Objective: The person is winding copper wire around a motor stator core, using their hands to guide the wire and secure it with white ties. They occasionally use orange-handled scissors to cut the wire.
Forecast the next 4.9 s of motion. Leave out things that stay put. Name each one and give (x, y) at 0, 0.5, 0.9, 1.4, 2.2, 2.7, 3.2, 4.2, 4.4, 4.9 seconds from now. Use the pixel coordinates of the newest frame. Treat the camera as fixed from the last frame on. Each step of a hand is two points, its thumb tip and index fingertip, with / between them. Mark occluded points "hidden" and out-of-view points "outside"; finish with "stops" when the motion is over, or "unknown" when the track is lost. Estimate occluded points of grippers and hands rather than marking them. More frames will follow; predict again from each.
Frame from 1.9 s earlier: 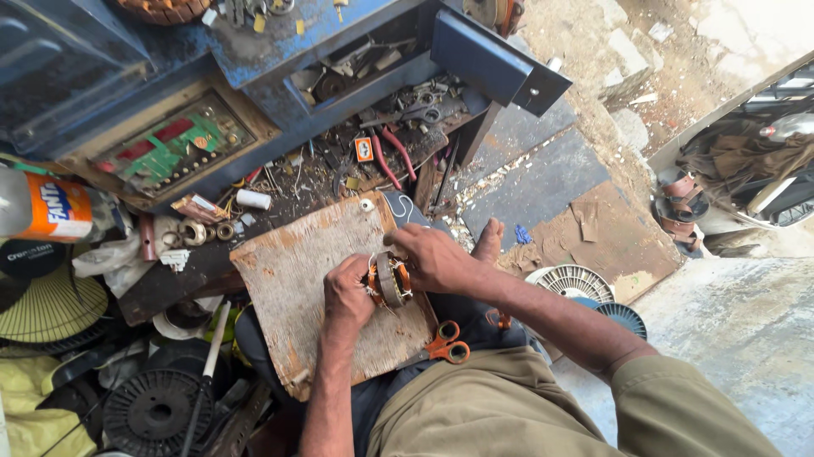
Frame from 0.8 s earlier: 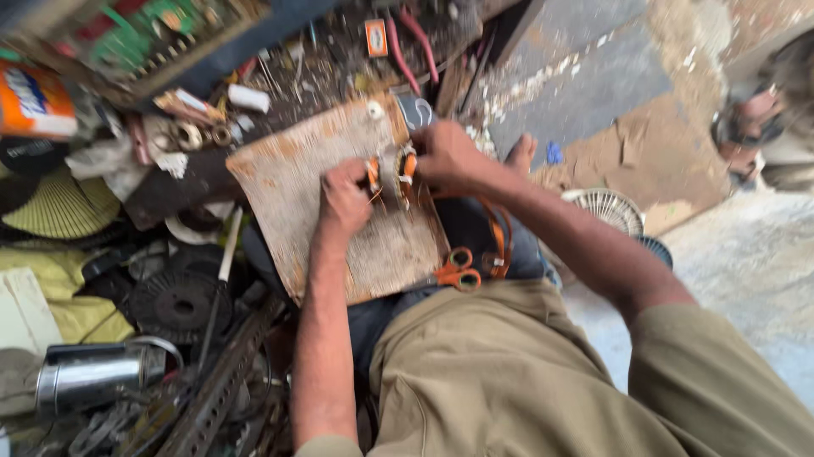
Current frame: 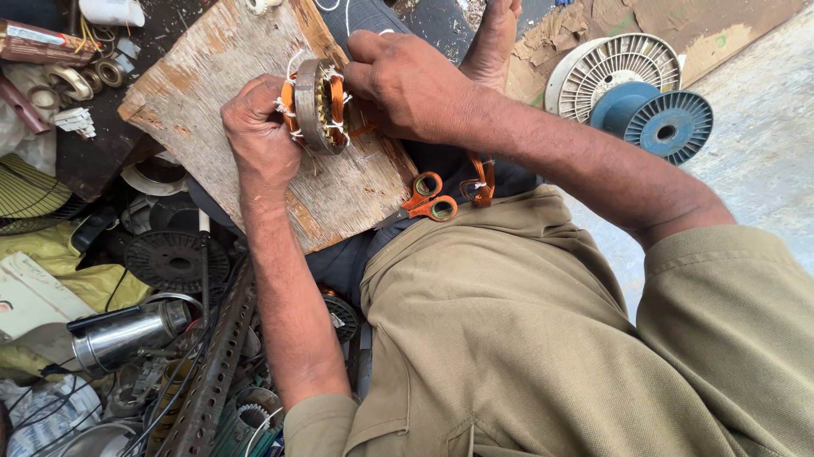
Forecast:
left hand: (317, 97)/(309, 89) (322, 101)/(321, 86) (330, 102)/(323, 91) (329, 96)/(318, 99) (321, 95)/(311, 108) (305, 83)/(315, 90) (305, 96)/(314, 91) (316, 101)/(322, 100) (324, 104)/(320, 106) (318, 102)/(318, 105)
right hand: (364, 106)/(359, 83) (355, 104)/(350, 95) (366, 103)/(362, 97) (358, 98)/(367, 99) (370, 119)/(355, 99) (364, 104)/(348, 88) (367, 107)/(349, 90) (343, 75)/(329, 48) (339, 78)/(329, 50) (361, 112)/(356, 90)

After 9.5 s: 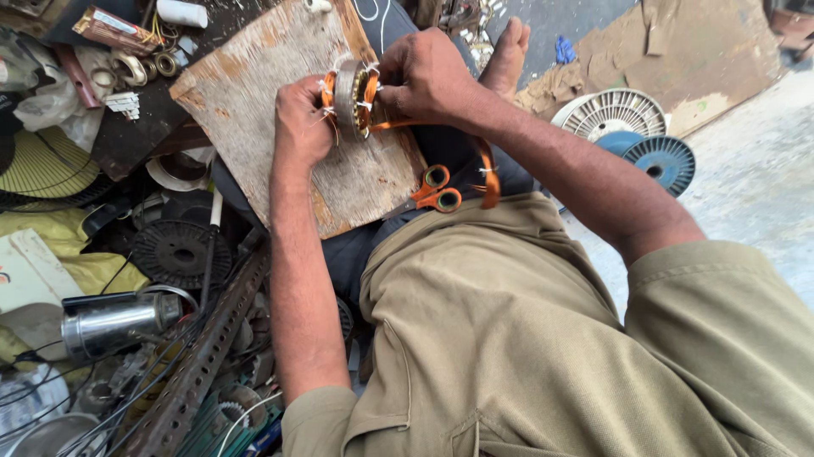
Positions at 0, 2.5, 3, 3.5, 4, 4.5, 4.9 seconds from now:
motor stator core with copper wire coils: (350, 99) (360, 120) (365, 120) (363, 112) (362, 107) (363, 110) (363, 114)
right hand: (385, 91)/(385, 75) (401, 113)/(401, 101) (406, 95)/(421, 100) (395, 107)/(394, 103) (391, 110)/(381, 100) (395, 102)/(391, 95) (395, 97)/(406, 98)

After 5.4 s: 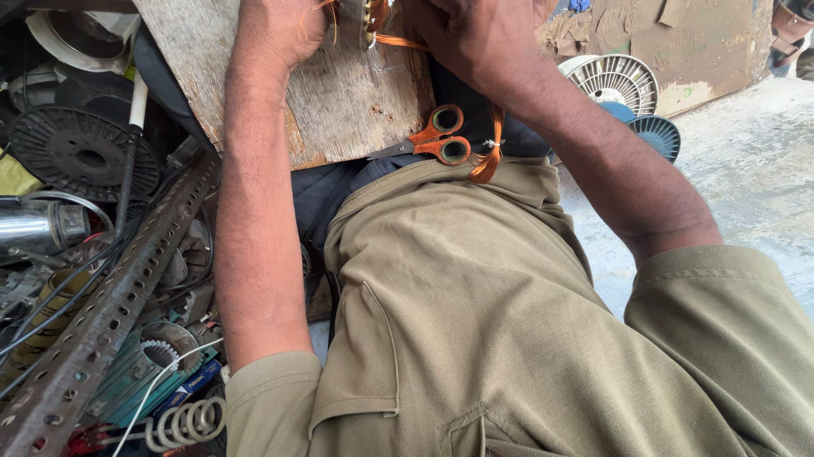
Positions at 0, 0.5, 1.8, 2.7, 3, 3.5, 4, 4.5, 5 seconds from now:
motor stator core with copper wire coils: (357, 18) (360, 15) outside outside outside outside outside outside (349, 6)
right hand: (419, 5)/(424, 8) (414, 16)/(418, 9) (401, 1)/outside (384, 5)/outside (382, 15)/outside (387, 21)/outside (388, 14)/outside (387, 18)/outside (399, 16)/(403, 2)

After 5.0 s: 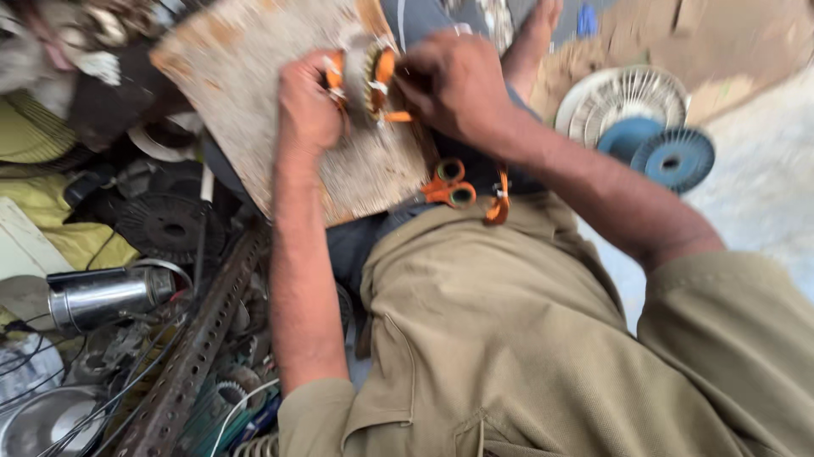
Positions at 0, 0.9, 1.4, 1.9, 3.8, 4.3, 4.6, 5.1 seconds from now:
left hand: (345, 83)/(355, 69) (352, 64)/(351, 65) (341, 67)/(344, 63) (344, 67)/(345, 65) (332, 64)/(342, 58) (401, 153)/(348, 57) (393, 140)/(365, 41) (388, 129)/(332, 64)
right hand: (403, 82)/(405, 71) (401, 90)/(399, 81) (402, 73)/(401, 63) (397, 75)/(401, 67) (403, 67)/(402, 58) (398, 65)/(394, 52) (395, 55)/(394, 47) (392, 81)/(384, 62)

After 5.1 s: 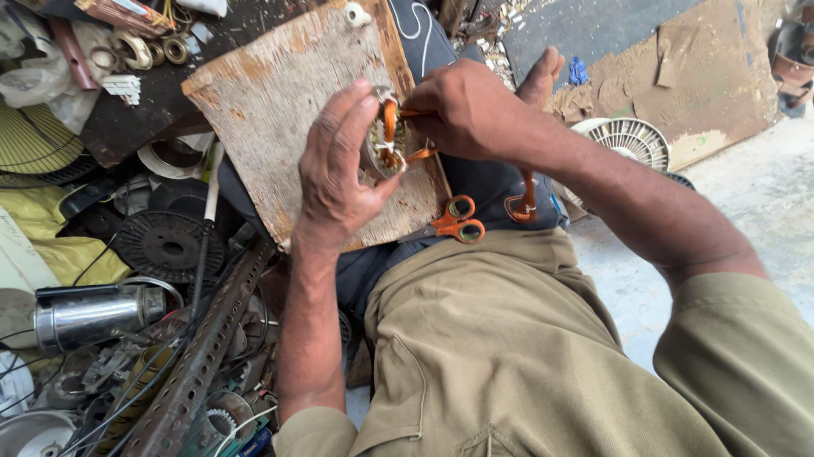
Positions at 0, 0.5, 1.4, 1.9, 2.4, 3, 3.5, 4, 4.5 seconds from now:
motor stator core with copper wire coils: (384, 132) (400, 132) (411, 143) (430, 106) (447, 108) (450, 112) (453, 109) stops
left hand: (407, 166)/(371, 107) (402, 153)/(389, 104) (446, 161)/(384, 115) (463, 132)/(400, 83) (392, 157)/(389, 143) (431, 145)/(455, 140) (433, 140)/(458, 136) (436, 145)/(435, 138) (434, 148)/(428, 135)
right hand: (415, 123)/(408, 107) (412, 111)/(397, 88) (409, 116)/(392, 103) (456, 138)/(450, 92) (481, 137)/(479, 82) (481, 140)/(477, 91) (478, 137)/(471, 82) (458, 135)/(480, 83) (459, 131)/(472, 80)

